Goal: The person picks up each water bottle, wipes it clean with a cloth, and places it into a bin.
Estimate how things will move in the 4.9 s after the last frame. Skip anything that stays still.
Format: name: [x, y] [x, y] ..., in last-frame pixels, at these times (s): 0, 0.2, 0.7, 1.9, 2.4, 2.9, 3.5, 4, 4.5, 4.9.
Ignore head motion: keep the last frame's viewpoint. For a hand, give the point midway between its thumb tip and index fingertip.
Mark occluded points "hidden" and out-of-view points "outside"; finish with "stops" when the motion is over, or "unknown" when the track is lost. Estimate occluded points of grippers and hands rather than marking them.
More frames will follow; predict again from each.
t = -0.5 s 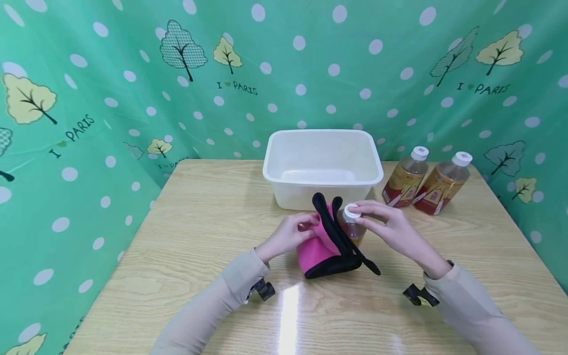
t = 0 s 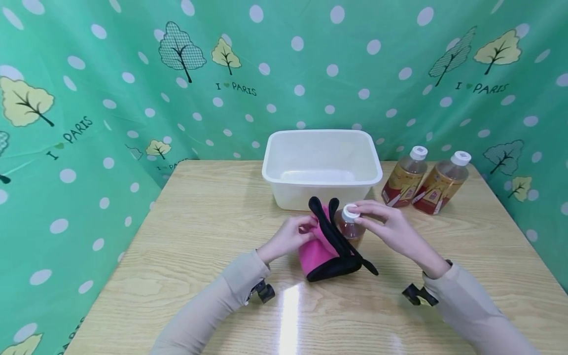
pink cloth with black trim: [325, 247] [324, 248] [321, 257] [321, 257] [320, 259] [314, 260] [305, 260] [297, 260] stops
tea bottle with white cap: [349, 232] [348, 232] [346, 235] [346, 236] [346, 237] [345, 238] [344, 239] [340, 232] [336, 207] [329, 184]
left hand: [316, 234] [315, 236] [314, 244] [314, 244] [313, 246] [306, 248] [295, 249] [287, 248] stops
right hand: [352, 216] [352, 217] [352, 218] [352, 218] [352, 219] [351, 218] [349, 218] [348, 209] [341, 181] [333, 149]

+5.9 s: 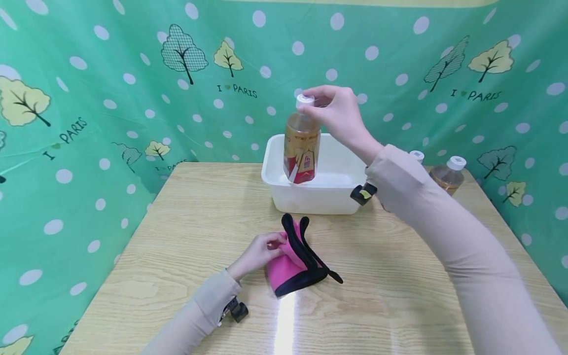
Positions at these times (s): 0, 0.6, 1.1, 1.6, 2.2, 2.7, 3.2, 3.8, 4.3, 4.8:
tea bottle with white cap: [302, 144] [291, 151] [291, 161] [291, 166] [288, 172] [288, 173] stops
right hand: [298, 99] [284, 109] [282, 127] [281, 140] [279, 154] [278, 160] [276, 161] [283, 154] [304, 153] [341, 145]

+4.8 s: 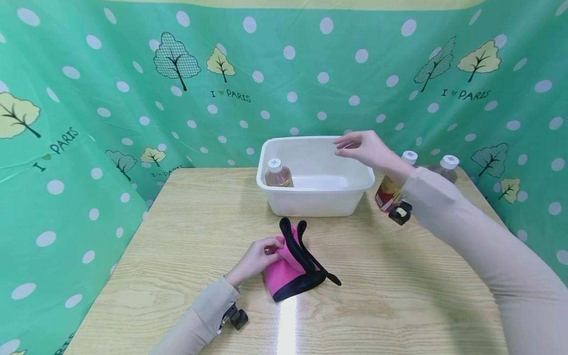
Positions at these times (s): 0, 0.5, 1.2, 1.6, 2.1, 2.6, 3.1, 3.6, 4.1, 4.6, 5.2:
tea bottle with white cap: [395, 185] [395, 185] [395, 185] [395, 185] [392, 183] [394, 185] [398, 187] [391, 197] [375, 209] [357, 217] [340, 227]
right hand: [333, 147] [370, 139] [402, 140] [404, 146] [403, 152] [406, 154] [413, 155] [407, 166] [388, 181] [367, 193] [344, 205]

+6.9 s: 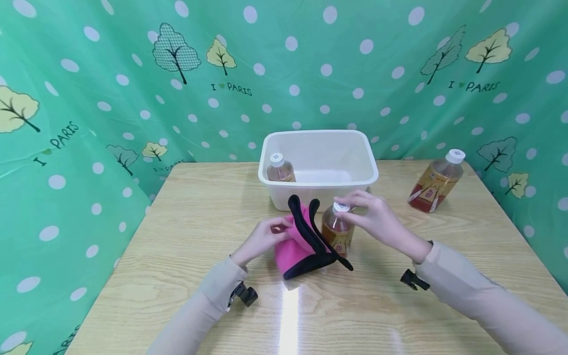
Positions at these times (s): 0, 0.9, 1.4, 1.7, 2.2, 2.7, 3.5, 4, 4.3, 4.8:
pink cloth with black trim: [302, 244] [316, 239] [316, 244] [312, 256] [314, 251] [316, 244] [313, 252] [311, 255] [312, 251] [314, 242]
left hand: [289, 233] [306, 226] [306, 230] [306, 241] [306, 237] [306, 230] [307, 239] [307, 241] [307, 239] [305, 229]

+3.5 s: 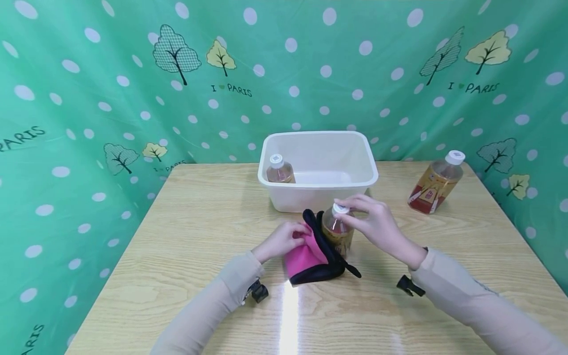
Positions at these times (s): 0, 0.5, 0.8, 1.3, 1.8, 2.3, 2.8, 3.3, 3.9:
left hand: [306, 240] [306, 242] [306, 240] [305, 230] [305, 238] [306, 242] [298, 242] [294, 243] [293, 243]

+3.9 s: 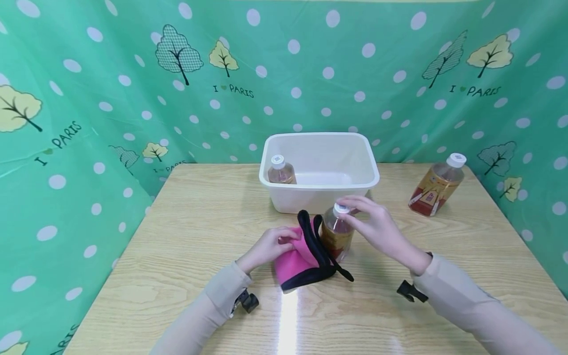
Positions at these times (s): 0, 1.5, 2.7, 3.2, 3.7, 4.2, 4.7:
pink cloth with black trim: [304, 256] [313, 244] [313, 252] [318, 242] [319, 244] [314, 251] [317, 246]
left hand: [294, 245] [301, 231] [306, 238] [306, 230] stops

